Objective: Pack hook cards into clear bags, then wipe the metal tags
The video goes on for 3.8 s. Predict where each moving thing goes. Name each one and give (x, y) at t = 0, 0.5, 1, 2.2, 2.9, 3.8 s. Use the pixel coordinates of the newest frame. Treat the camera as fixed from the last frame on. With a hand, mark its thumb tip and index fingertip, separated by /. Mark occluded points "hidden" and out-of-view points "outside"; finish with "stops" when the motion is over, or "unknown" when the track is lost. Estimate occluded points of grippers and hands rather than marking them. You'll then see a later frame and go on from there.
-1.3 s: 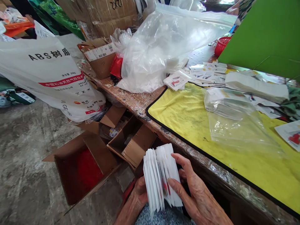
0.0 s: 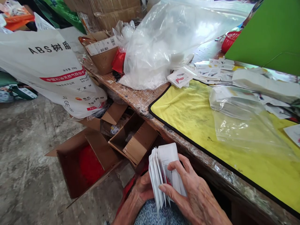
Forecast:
stack of white hook cards: (165, 175) (164, 174) (166, 173) (166, 174) (190, 116) (190, 112)
left hand: (156, 177)/(163, 175) (154, 177)/(163, 178) (156, 177)/(168, 175) (156, 168)/(165, 169) (196, 116)/(196, 104) (189, 75)/(186, 73)
right hand: (162, 182)/(167, 172) (174, 178)/(165, 159) (161, 185)/(165, 170) unknown

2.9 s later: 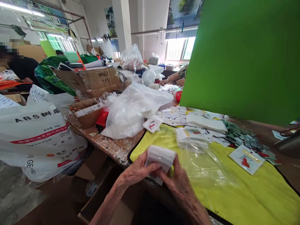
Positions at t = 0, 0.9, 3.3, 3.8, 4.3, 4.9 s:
stack of white hook cards: (160, 162) (164, 153) (156, 147) (161, 164) outside (224, 209)
left hand: (161, 163)/(162, 150) (157, 123)/(155, 121) (158, 153)/(153, 139) (155, 164)/(160, 157) (194, 168)/(197, 167) (194, 171)/(201, 169)
right hand: (159, 166)/(165, 152) (163, 161)/(170, 150) (155, 157)/(162, 141) (159, 180)/(166, 160) outside/(219, 208) (220, 196)/(211, 194)

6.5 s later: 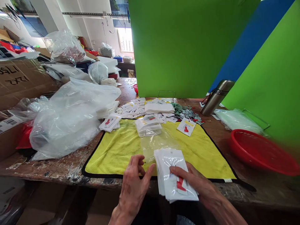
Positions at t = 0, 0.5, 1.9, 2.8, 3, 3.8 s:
stack of white hook cards: (174, 174) (166, 178) (211, 152) (207, 185) (184, 183) (170, 158)
left hand: (152, 165)/(147, 164) (170, 193)/(157, 172) (210, 161)/(200, 145) (154, 159)/(155, 149) (152, 148)/(153, 148) (148, 155)/(154, 150)
right hand: (168, 165)/(168, 167) (168, 175)/(162, 170) (213, 160)/(212, 153) (203, 178)/(193, 172) (180, 177)/(169, 170) (165, 148)/(162, 149)

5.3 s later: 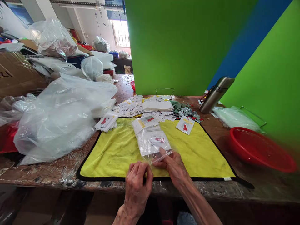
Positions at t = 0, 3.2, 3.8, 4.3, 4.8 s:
stack of white hook cards: (106, 122) (102, 140) outside outside outside
left hand: (147, 165)/(151, 171) (107, 144)/(105, 139) outside/(134, 212) outside outside
right hand: (155, 147)/(157, 148) (103, 157)/(110, 144) outside/(129, 222) outside/(157, 224) outside

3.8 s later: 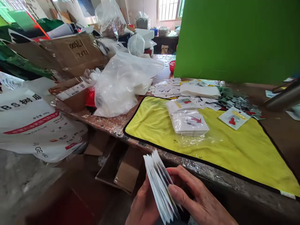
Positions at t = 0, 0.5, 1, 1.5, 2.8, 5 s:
stack of white hook cards: (161, 186) (182, 203) (185, 201) (184, 197) (180, 193) (189, 167)
left hand: (154, 173)/(163, 169) (174, 189)/(184, 192) (176, 189)/(181, 192) (176, 187)/(181, 191) (168, 183)/(177, 183) unknown
right hand: (167, 185)/(160, 173) (191, 202)/(182, 187) (190, 211)/(184, 199) (190, 205)/(185, 186) (181, 219)/(178, 202) (193, 159)/(193, 168)

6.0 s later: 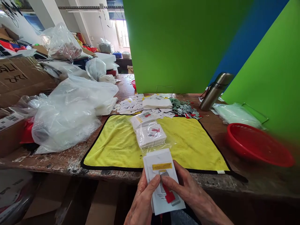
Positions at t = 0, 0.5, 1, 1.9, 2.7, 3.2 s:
stack of white hook cards: (164, 181) (190, 163) (189, 157) (168, 171) (162, 151) (161, 145)
left hand: (158, 172)/(154, 159) (174, 165)/(167, 150) (176, 159)/(171, 149) (146, 147)/(150, 144) (144, 148)/(148, 149) (145, 151)/(148, 159)
right hand: (163, 176)/(160, 168) (186, 167)/(183, 157) (184, 163)/(181, 160) (161, 166)/(157, 164) (159, 143)/(158, 139) (160, 136)/(162, 134)

